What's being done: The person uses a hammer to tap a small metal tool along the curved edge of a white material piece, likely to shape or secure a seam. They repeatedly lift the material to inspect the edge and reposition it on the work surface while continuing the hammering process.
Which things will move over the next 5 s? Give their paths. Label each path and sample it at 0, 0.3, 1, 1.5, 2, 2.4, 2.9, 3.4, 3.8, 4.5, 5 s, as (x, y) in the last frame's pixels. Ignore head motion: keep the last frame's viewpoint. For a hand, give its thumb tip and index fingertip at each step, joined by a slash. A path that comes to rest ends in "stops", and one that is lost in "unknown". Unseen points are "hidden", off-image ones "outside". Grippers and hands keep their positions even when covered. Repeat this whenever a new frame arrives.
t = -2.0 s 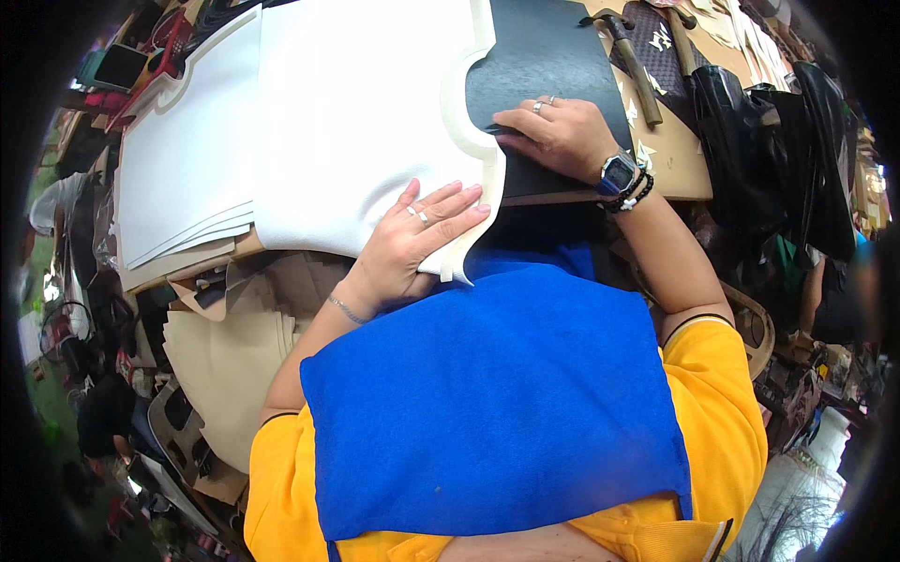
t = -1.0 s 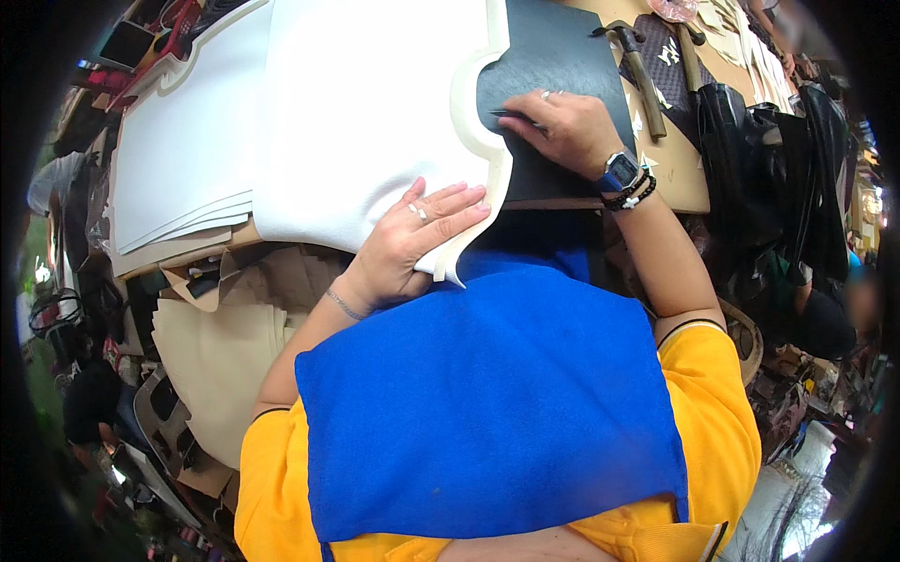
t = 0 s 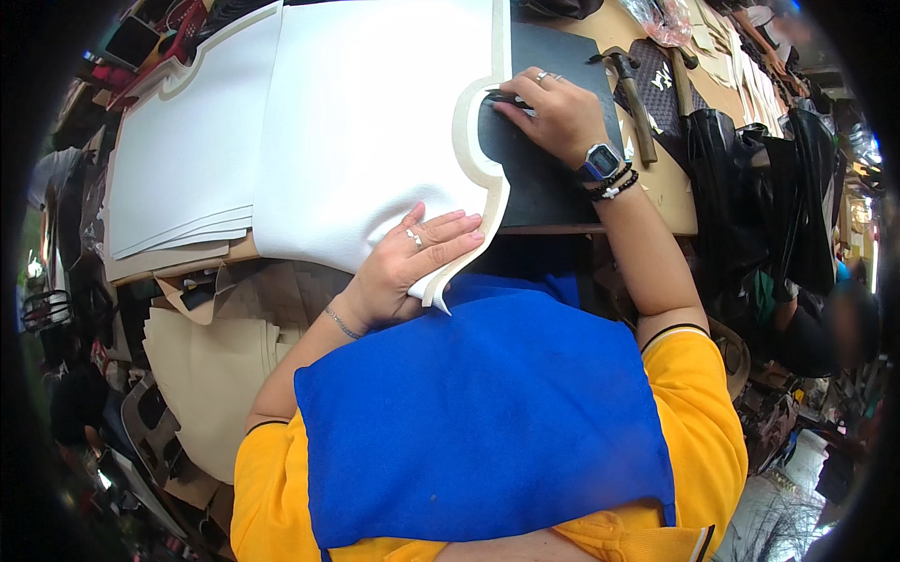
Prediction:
white leather panel with curved notch: (373, 140) (373, 139) (373, 139) (371, 141) (378, 138) (388, 137) (497, 168) (494, 170) (505, 167) (491, 164) (484, 171)
hammer with wooden handle: (631, 97) (631, 97) (631, 97) (631, 97) (631, 97) (631, 97) (641, 84) (602, 98) (606, 97) (589, 69) (561, 89)
small black thread snips: (506, 97) (509, 101) (502, 106) (501, 145) (506, 149) (650, 98) hidden hidden hidden hidden hidden
left hand: (459, 287)/(480, 234) (456, 283)/(480, 238) (453, 280)/(477, 236) (453, 282)/(476, 236) (458, 295)/(478, 235) (399, 203)/(413, 109) (471, 183)/(463, 97) (512, 91)/(496, 64) (531, 70)/(529, 63) (502, 82)/(508, 78) (483, 89)/(486, 83)
right hand: (504, 100)/(512, 91) (510, 106)/(517, 97) (498, 111)/(503, 101) (503, 150)/(507, 137) (511, 158)/(515, 145) (635, 85)/(650, 83) (639, 92)/(647, 98) (592, 125)/(604, 130) (597, 126)/(609, 129) (583, 94)/(596, 98) (563, 106)/(578, 109)

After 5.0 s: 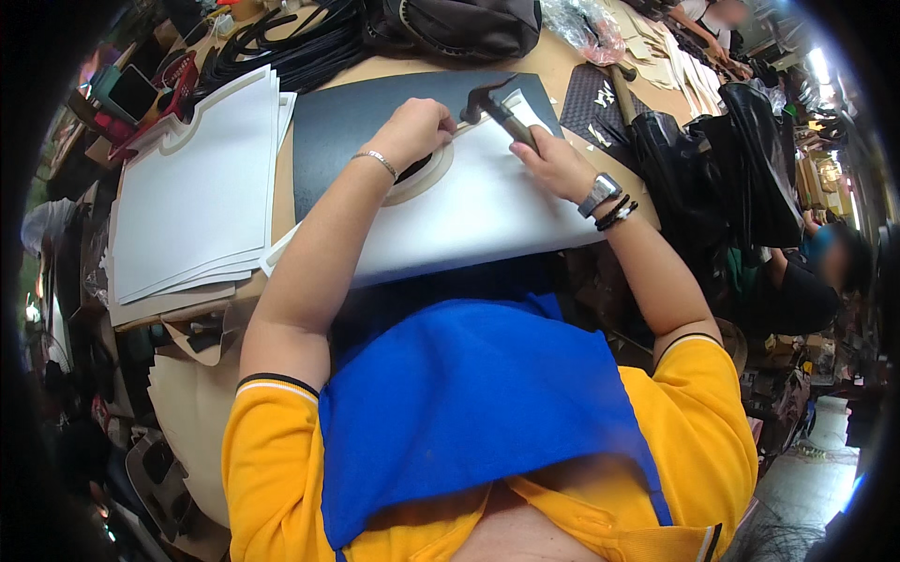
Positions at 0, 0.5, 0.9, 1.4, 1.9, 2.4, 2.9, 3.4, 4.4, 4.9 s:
white leather panel with curved notch: (457, 208) (457, 207) (446, 214) (433, 205) (442, 201) (440, 202) (436, 209) (436, 210) (482, 205) (477, 214)
hammer with wooden handle: (509, 122) (503, 114) (487, 133) (514, 131) (508, 118) (498, 116) (497, 119) (495, 123) (496, 154) (497, 169)
left hand: (446, 134)/(449, 130) (442, 167)/(428, 152) (431, 191)/(406, 183) (451, 141)/(422, 132) (448, 136)/(443, 131) (441, 145)/(434, 133) (440, 151)/(435, 143) (420, 162)/(417, 157) (435, 200)/(435, 185) (422, 211)/(418, 200)
right hand: (515, 138)/(530, 139) (504, 146)/(515, 146) (497, 162)/(512, 158) (517, 158)/(531, 159) (509, 148)/(522, 142) (500, 139)/(512, 132) (502, 142)/(511, 134) (498, 152)/(507, 147) (509, 184)/(518, 169) (507, 202)/(520, 189)

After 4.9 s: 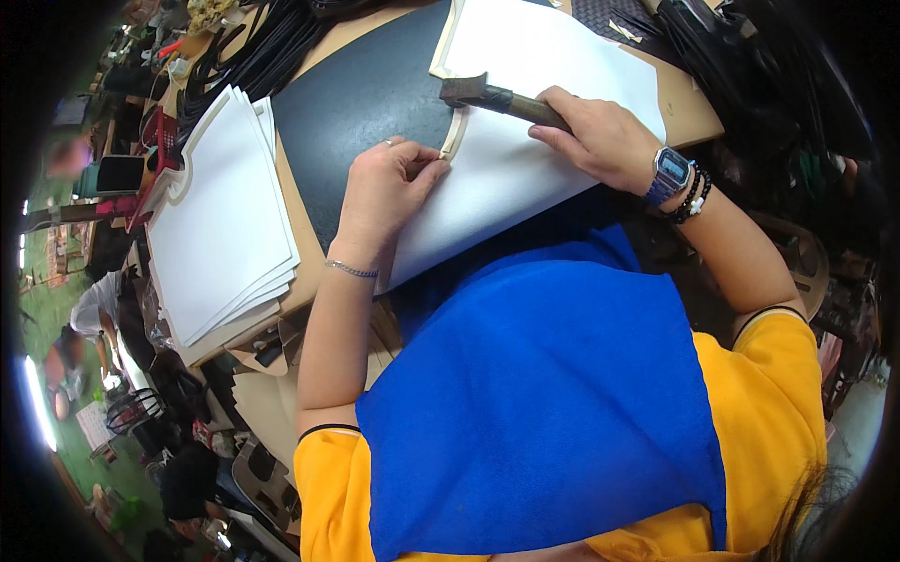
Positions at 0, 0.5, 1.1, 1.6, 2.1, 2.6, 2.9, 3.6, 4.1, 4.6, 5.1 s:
white leather panel with curved notch: (506, 155) (492, 159) (479, 173) (466, 184) (459, 193) (440, 207) (455, 186) (393, 196) (416, 180) (430, 163) (278, 242)
hammer with wooden handle: (506, 101) (499, 116) (494, 144) (487, 142) (479, 149) (444, 149) (473, 130) (429, 140) (406, 188) (447, 40) (577, 15)
left hand: (442, 167)/(435, 156) (435, 174)/(430, 168) (423, 183)/(425, 176) (414, 189)/(421, 178) (425, 209)/(420, 185) (424, 210)/(382, 208) (416, 174)/(387, 167) (385, 225)/(384, 197) (377, 252)/(373, 237) (265, 186)/(231, 161) (412, 213)/(407, 173)
right hand: (536, 134)/(548, 114) (530, 150)/(539, 131) (529, 174)/(542, 153) (522, 177)/(535, 154) (520, 174)/(531, 150) (483, 181)/(486, 153) (506, 160)/(514, 140) (469, 169)/(476, 146) (449, 203)/(451, 173) (480, 70)/(481, 46) (651, 28)/(640, 11)

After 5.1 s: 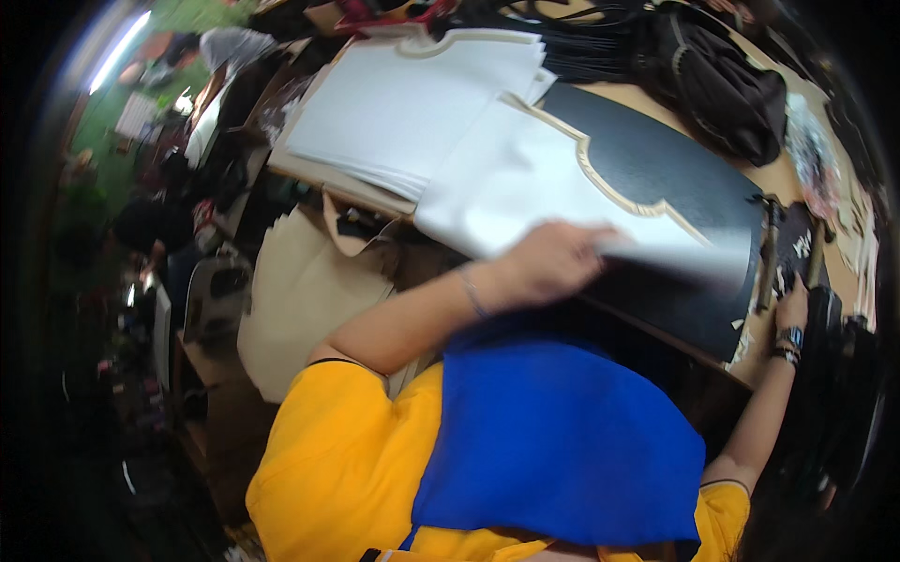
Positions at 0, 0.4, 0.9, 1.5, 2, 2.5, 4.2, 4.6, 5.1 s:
white leather panel with curved notch: (541, 197) (272, 239) (423, 264) stops
white leather panel with curved notch: (394, 105) (394, 105) (394, 105) (357, 43) (659, 218) (656, 218) (657, 285) (659, 276) (657, 272)
small black thread snips: hidden hidden (699, 286) (700, 282) (718, 306) (705, 293) (715, 242) (708, 226) (702, 220)
left hand: (584, 262)/(605, 237) (205, 318)/(207, 297) (409, 231)/(412, 232) (348, 33)/(364, 51) (581, 305)/(617, 284) (572, 328)/(607, 306) (673, 204)/(675, 185) (680, 192)/(675, 197) (681, 192)/(676, 197)
right hand: (794, 287)/(798, 269) (791, 264)/(795, 242) (687, 279)/(699, 261) (688, 277)/(701, 264) (723, 279)/(705, 289) (690, 246)/(673, 267) (709, 235)/(712, 236) (699, 212)/(698, 220) (700, 207)/(695, 216)

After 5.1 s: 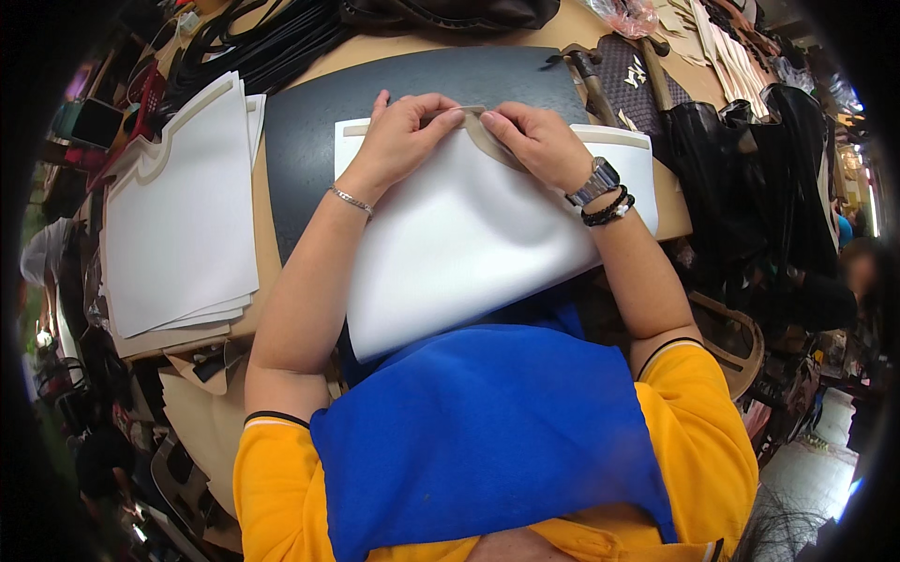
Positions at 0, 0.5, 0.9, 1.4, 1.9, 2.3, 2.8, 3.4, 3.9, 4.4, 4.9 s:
white leather panel with curved notch: (464, 236) (464, 241) (358, 224) (342, 196) (362, 201) (358, 206) hidden hidden (355, 199) (354, 204) (354, 208)
small black thread snips: (499, 126) (608, 142) (502, 110) (508, 161) (513, 217) (507, 221) (498, 219) (502, 210) (499, 145) (495, 146) (494, 153)
left hand: (458, 115)/(458, 120) (428, 135)/(429, 133) (416, 84)/(425, 54) (462, 297)/(487, 243) (460, 331)/(496, 284) (465, 332)/(492, 283) unknown
right hand: (486, 117)/(491, 125) (582, 151)/(596, 132) (494, 132)/(492, 112) (614, 261)/(590, 240) (514, 228)/(517, 206) (508, 227)/(509, 211) (502, 223)/(506, 211) (504, 216)/(509, 202) (499, 155)/(512, 140) (492, 155)/(505, 142) (491, 162)/(502, 149)

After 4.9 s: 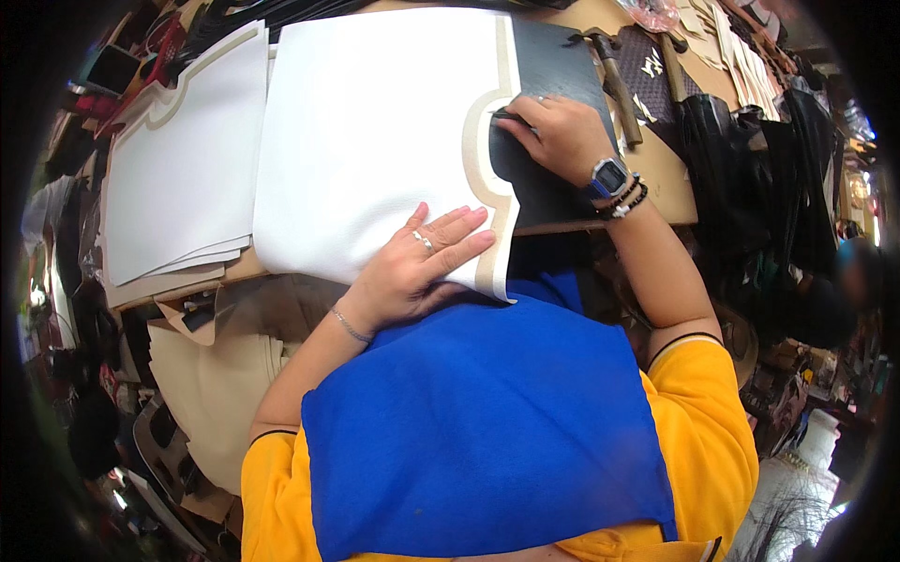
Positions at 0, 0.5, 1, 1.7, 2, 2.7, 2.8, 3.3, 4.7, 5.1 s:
white leather panel with curved notch: (368, 152) (369, 152) (391, 143) (464, 181) (486, 173) (494, 171) (492, 175) (474, 171) (460, 181) (466, 181)
hammer with wooden handle: (613, 80) (613, 80) (613, 80) (638, 70) (589, 96) (589, 68) (574, 62) (573, 59) (521, 87) (526, 99)
small black thread snips: (510, 117) (520, 125) (645, 83) hidden hidden hidden hidden hidden hidden hidden
left hand: (467, 294)/(494, 235) (468, 296)/(493, 237) (431, 271)/(457, 175) (470, 197)/(438, 112) (479, 139)/(449, 86) (514, 70)/(517, 57) (514, 72)/(516, 63) (484, 79)/(494, 75) (457, 136)/(429, 124) (466, 117)/(448, 110)
right hand: (507, 125)/(519, 114) (516, 132)/(524, 121) (626, 81)/(646, 74) (625, 90)/(630, 90) (586, 127)/(598, 128) (585, 100)/(601, 101) (578, 94)/(598, 95) (572, 89)/(582, 92) (531, 119)/(548, 117) (533, 132)/(553, 132)

